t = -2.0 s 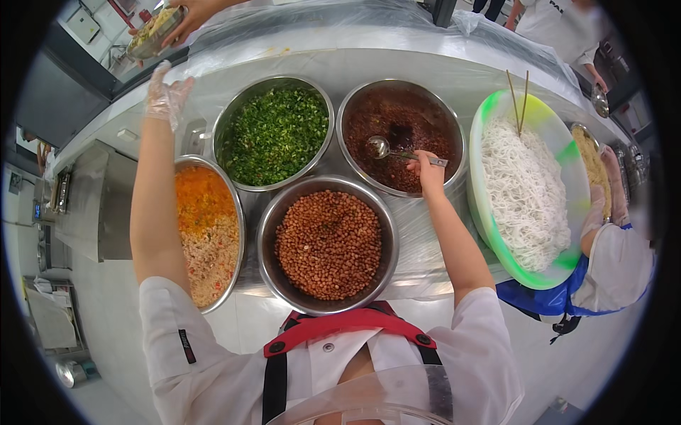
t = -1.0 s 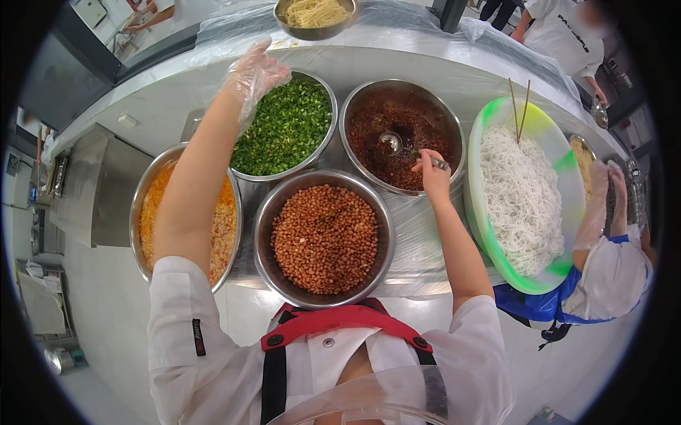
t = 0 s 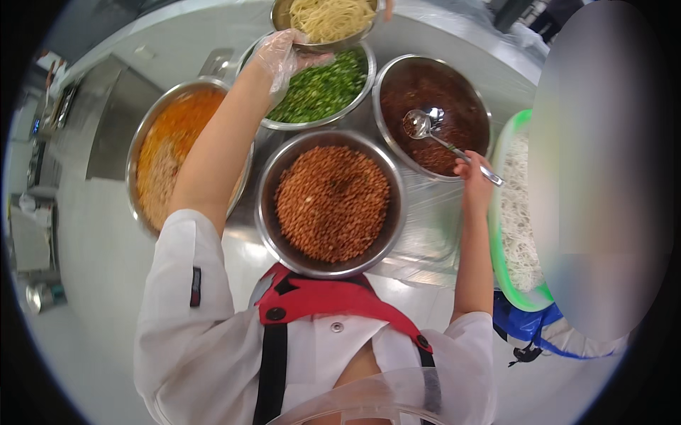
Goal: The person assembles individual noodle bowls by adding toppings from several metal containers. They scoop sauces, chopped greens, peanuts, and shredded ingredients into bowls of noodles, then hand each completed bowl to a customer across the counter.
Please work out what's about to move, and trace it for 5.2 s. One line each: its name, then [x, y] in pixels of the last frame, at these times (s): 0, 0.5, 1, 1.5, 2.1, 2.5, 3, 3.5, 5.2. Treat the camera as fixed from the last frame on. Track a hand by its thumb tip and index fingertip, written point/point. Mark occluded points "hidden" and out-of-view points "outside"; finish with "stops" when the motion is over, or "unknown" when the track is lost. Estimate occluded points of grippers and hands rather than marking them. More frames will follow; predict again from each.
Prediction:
metal ladle: [445, 143] [348, 195] [368, 173] [295, 147] [306, 105] [295, 77] [181, 120] [186, 138] [441, 121]
steel bowl of yellow noodles: [327, 18] [214, 158] [210, 190] [230, 181] [194, 173] [180, 163] [142, 211] [124, 242] outside
left hand: [305, 37]/[314, 32] [218, 190]/[220, 159] [220, 220]/[212, 192] [245, 212]/[236, 178] [208, 216]/[200, 193] [214, 194]/[205, 167] [187, 224]/[179, 203] [159, 262]/[152, 246] [231, 10]/[243, 8]
right hand: [473, 156]/[466, 153] [357, 210]/[353, 205] [402, 171]/[394, 170] [332, 202]/[322, 194] [309, 102]/[309, 103] [319, 70]/[315, 72] [203, 120]/[199, 118] [188, 130]/[190, 131] [470, 133]/[464, 130]

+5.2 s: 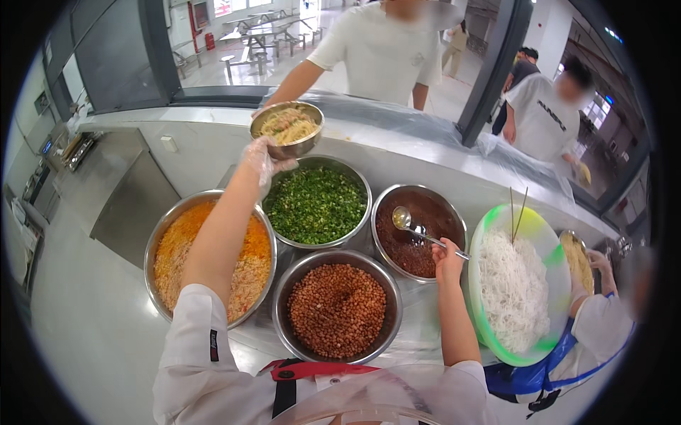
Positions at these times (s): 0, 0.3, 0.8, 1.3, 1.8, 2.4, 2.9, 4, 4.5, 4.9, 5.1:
metal ladle: [424, 235] [436, 251] [407, 242] [415, 248] [427, 248] [382, 288] [357, 301] [337, 277] [329, 217] [311, 229] [319, 217]
steel bowl of yellow noodles: [287, 129] [322, 117] [323, 85] [323, 85] hidden hidden hidden hidden hidden hidden hidden
steel bowl of yellow noodles: [581, 173] [581, 173] [581, 173] [581, 173] [581, 173] [342, 164] [288, 218] [305, 272] [277, 268] [237, 277] [238, 272]
left hand: [275, 142]/[281, 141] [278, 113]/[280, 109] [298, 142]/[297, 148] [313, 151]/[313, 155] [330, 133]/[325, 148] [332, 153]/[335, 151] [271, 247]/[274, 230] [289, 303]/[281, 275] [266, 301]/[254, 274] [233, 313]/[219, 289] [236, 310]/[222, 285]
right hand: [446, 238]/[442, 238] [454, 254]/[450, 253] [409, 251]/[408, 248] [425, 251]/[422, 250] [444, 248]/[439, 249] [406, 285]/[399, 287] [364, 307]/[362, 303] [359, 319]/[347, 309] [346, 216]/[343, 215] [312, 227]/[311, 226] [326, 211]/[326, 213]

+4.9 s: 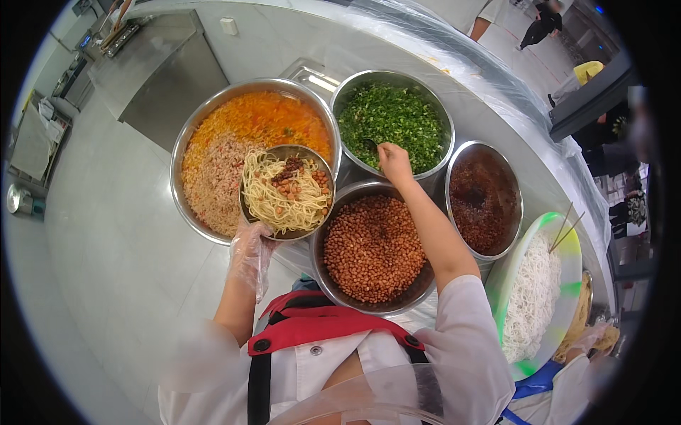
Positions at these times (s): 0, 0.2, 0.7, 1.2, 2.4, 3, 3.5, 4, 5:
metal ladle: [378, 151] [393, 141] [355, 158] [269, 137] [301, 158] [486, 204] [482, 214] [470, 216] [431, 237]
steel bowl of yellow noodles: [287, 192] [292, 187] [313, 175] [215, 208] [260, 166] [375, 37] [397, 9] outside hidden
left hand: [268, 231]/[256, 197] [273, 228]/[261, 192] [297, 210]/[286, 174] [217, 245]/[206, 218] [253, 201]/[241, 166] [346, 52]/[353, 44] [377, 9]/outside [403, 9]/[389, 14] [297, 200]/[301, 194]
right hand: [380, 149]/[379, 147] [403, 138]/[401, 139] [388, 209]/[382, 200] [283, 143]/[279, 138] [323, 198]/[310, 186] [505, 219]/[501, 215] [488, 220]/[485, 216] [471, 226]/[471, 221] [456, 245]/[449, 243]

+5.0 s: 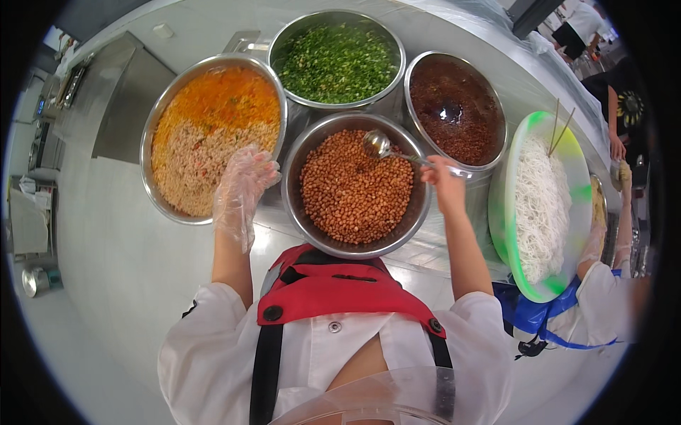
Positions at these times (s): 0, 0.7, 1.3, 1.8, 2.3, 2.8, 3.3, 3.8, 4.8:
metal ladle: [406, 157] [383, 174] [397, 168] [409, 177] [410, 179] [404, 176] [403, 177] [411, 172] [429, 160]
steel bowl of yellow noodles: [618, 174] [618, 174] [618, 174] [618, 174] [618, 174] [618, 174] [618, 174] [618, 174] outside
left hand: [246, 155]/[253, 150] [239, 171]/[244, 162] [293, 64]/[294, 62] [387, 5]/[385, 14] [407, 3]/[402, 10] outside/[377, 8] outside/[364, 2] outside [342, 22]/[349, 11]
right hand: [436, 159]/[429, 159] [406, 170]/[399, 171] [425, 165]/[418, 166] [432, 174]/[424, 176] [433, 177]/[426, 178] [428, 172]/[420, 174] [427, 174]/[419, 174] unknown

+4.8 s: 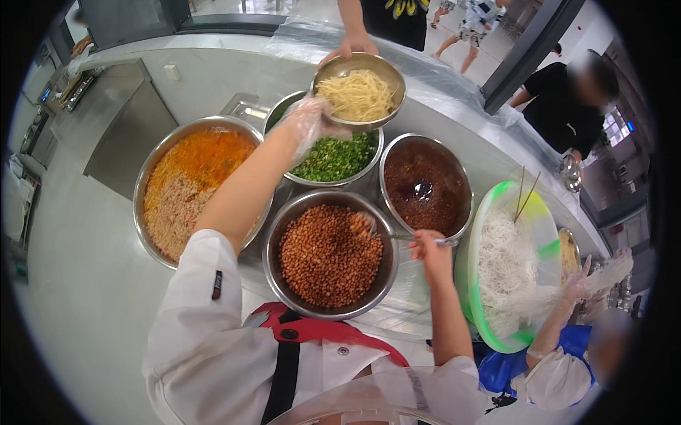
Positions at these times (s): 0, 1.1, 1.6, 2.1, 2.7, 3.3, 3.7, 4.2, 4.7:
metal ladle: [396, 235] [334, 147] [319, 167] [337, 137] [226, 161] [225, 169] [207, 185] [395, 146] [414, 184]
steel bowl of yellow noodles: [359, 91] [182, 195] [207, 180] [178, 187] [124, 240] [116, 253] [86, 238] [194, 111] [309, 36]
left hand: [332, 110]/[339, 98] [249, 216]/[243, 186] [218, 225]/[213, 203] [231, 223]/[226, 204] [190, 255]/[179, 234] [161, 273]/[153, 255] [188, 235]/[178, 212] [237, 120]/[247, 112] [267, 40]/[267, 37]
right hand: [423, 232]/[415, 235] [361, 166]/[353, 160] [324, 167]/[323, 165] [355, 132]/[351, 132] [242, 163]/[239, 161] [234, 148]/[233, 156] [231, 209]/[217, 203] [434, 156]/[427, 152] [415, 189]/[415, 185]

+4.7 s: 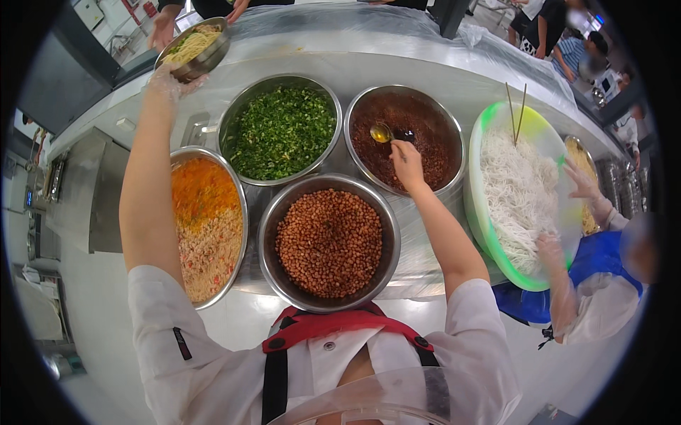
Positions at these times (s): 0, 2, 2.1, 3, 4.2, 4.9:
metal ladle: [390, 141] [349, 224] [352, 216] [284, 133] [208, 192] [187, 212]
steel bowl of white rice noodles: hidden [289, 89] [251, 128] [242, 199] [210, 219] [156, 300]
left hand: [180, 64]/[182, 59] [267, 93]/[272, 81] [241, 157]/[241, 138] [240, 236]/[231, 216] [218, 251]/[205, 231] [173, 322]/[163, 309]
right hand: [393, 146]/[393, 142] [362, 223]/[358, 224] [373, 208]/[368, 211] [312, 155]/[306, 152] [244, 208]/[235, 210] [184, 204]/[187, 205]

